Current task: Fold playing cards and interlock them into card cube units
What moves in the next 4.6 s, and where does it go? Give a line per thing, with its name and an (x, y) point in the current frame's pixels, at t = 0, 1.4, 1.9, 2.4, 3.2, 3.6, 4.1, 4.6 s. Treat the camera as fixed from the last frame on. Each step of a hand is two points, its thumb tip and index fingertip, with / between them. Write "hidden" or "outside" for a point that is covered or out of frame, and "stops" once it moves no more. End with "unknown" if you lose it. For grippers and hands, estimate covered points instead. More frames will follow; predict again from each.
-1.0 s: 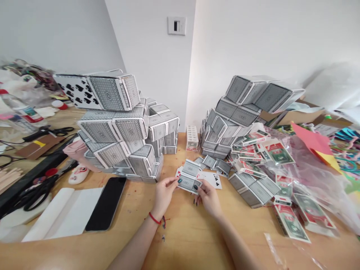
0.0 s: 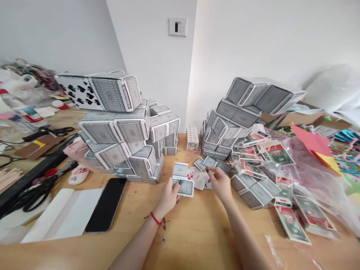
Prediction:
interlocked grey-backed card unit: (182, 184) (178, 178) (177, 177) (177, 178) (182, 184) (183, 185) stops
folded grey-backed playing card: (201, 165) (196, 181) (197, 183) (196, 183) (199, 188) stops
left hand: (181, 183)/(181, 182) (173, 176)/(176, 180) (172, 175)/(174, 179) (172, 175)/(174, 179) (179, 180)/(181, 183) (179, 181)/(181, 186) (183, 183)/(182, 184) (184, 184)/(183, 183)
right hand: (208, 171)/(206, 170) (200, 182)/(197, 179) (200, 184)/(198, 180) (201, 184)/(198, 180) (199, 186)/(198, 181) (196, 187)/(197, 183) stops

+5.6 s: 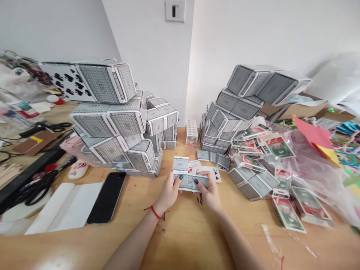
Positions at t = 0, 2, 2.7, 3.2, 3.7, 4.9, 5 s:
interlocked grey-backed card unit: (182, 179) (181, 176) (180, 184) (181, 185) (172, 175) stops
folded grey-backed playing card: (197, 183) (196, 177) (176, 200) (177, 204) (173, 191) stops
left hand: (182, 178)/(183, 176) (182, 178)/(183, 172) (180, 176)/(177, 181) (180, 177)/(179, 181) (174, 172)/(169, 168) stops
right hand: (197, 181)/(199, 178) (207, 174)/(203, 172) (197, 178)/(194, 171) (193, 178)/(188, 179) (190, 178)/(187, 173) (211, 172)/(208, 171) (211, 172)/(208, 171)

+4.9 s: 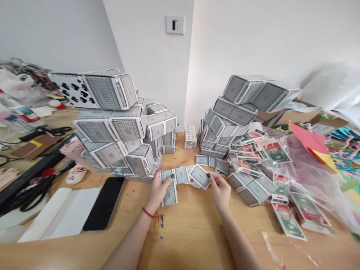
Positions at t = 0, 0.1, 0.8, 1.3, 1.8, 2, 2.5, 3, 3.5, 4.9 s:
interlocked grey-backed card unit: (170, 179) (170, 179) (170, 179) (171, 181) (173, 182) (173, 182) (175, 185) stops
folded grey-backed playing card: (170, 197) (170, 197) (170, 197) (169, 199) (170, 200) (169, 201) (171, 204) (172, 205) stops
grey-backed playing card: (200, 176) (200, 176) (200, 176) (200, 183) (201, 184) (201, 185) (203, 187) (202, 188) (200, 189) (197, 189)
left hand: (173, 177)/(168, 171) (172, 177)/(168, 171) (172, 177)/(168, 171) (174, 179)/(171, 174) (175, 179)/(172, 176) (175, 180)/(172, 175) (177, 182)/(174, 180) (178, 183)/(175, 181) (183, 188)/(176, 181) (182, 189)/(179, 178)
right hand: (210, 177)/(207, 176) (210, 177)/(207, 176) (209, 176)/(207, 177) (206, 179)/(204, 179) (206, 179)/(205, 179) (202, 181)/(201, 181) (203, 182)/(204, 185) (201, 183)/(204, 187) (199, 183)/(202, 188) (197, 184)/(198, 191)

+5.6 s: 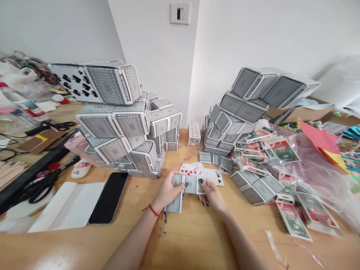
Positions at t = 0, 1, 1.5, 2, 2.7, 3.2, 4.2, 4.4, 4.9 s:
grey-backed playing card: (200, 185) (200, 186) (200, 185) (199, 185) (200, 188) (200, 189) (198, 178) (196, 179) (198, 185)
right hand: (200, 181)/(200, 190) (200, 182)/(201, 193) (199, 182)/(201, 192) (200, 185)/(203, 189) (200, 189)/(204, 190) (201, 191)/(204, 191) (202, 183)/(200, 175) (197, 185)/(198, 175) (199, 183)/(196, 184)

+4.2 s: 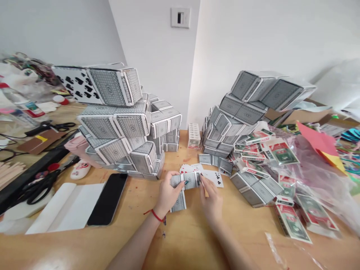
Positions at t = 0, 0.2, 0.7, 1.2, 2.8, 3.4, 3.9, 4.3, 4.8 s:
interlocked grey-backed card unit: (179, 184) (180, 185) (182, 188) (187, 196) (170, 178) (181, 177) (185, 172) (182, 171) (182, 171)
folded grey-backed playing card: (179, 202) (180, 203) (180, 207) (196, 211) (185, 180) (195, 174) (195, 167) (192, 164) (192, 165)
red hearts playing card: (191, 169) (191, 169) (191, 169) (191, 169) (202, 168) (210, 178) (204, 186) (206, 191) (203, 195)
left hand: (183, 182)/(179, 176) (186, 185)/(183, 179) (186, 186)/(184, 181) (189, 191)/(187, 182) (166, 177)/(163, 173) (182, 178)/(181, 170) (184, 171)/(184, 166) (181, 170)/(181, 164) (180, 169)/(180, 163)
right hand: (202, 185)/(200, 176) (197, 186)/(197, 177) (199, 184)/(196, 186) (207, 178)/(200, 180) (201, 183)/(205, 177) (210, 179)/(210, 176) (204, 184)/(205, 181) (206, 188)/(204, 183) (199, 190)/(197, 184)

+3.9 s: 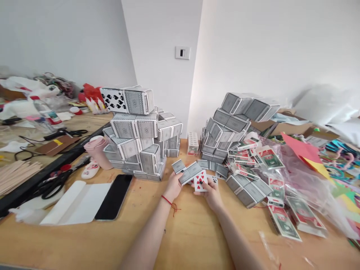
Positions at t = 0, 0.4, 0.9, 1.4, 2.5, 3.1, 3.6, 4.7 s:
interlocked grey-backed card unit: (184, 174) (182, 173) (182, 173) (181, 173) (179, 173) (182, 173) (184, 174) (179, 183)
folded grey-backed playing card: (193, 170) (191, 167) (191, 168) (190, 166) (188, 166) (193, 168) (195, 170) (191, 178)
red hearts playing card: (200, 181) (201, 183) (199, 186) (196, 183) (192, 187) (189, 191) (191, 190) (185, 197)
left hand: (184, 173)/(184, 168) (181, 172)/(181, 166) (181, 171)/(181, 166) (181, 171)/(180, 166) (177, 171)/(177, 165) (181, 172)/(181, 168) (183, 174)/(182, 168) (169, 164)/(174, 168)
right hand: (202, 183)/(202, 182) (203, 186)/(201, 183) (197, 187)/(195, 184) (195, 186)/(195, 182) (192, 189)/(192, 188) (188, 193)/(189, 193) (190, 191)/(191, 197) (183, 198)/(184, 200)

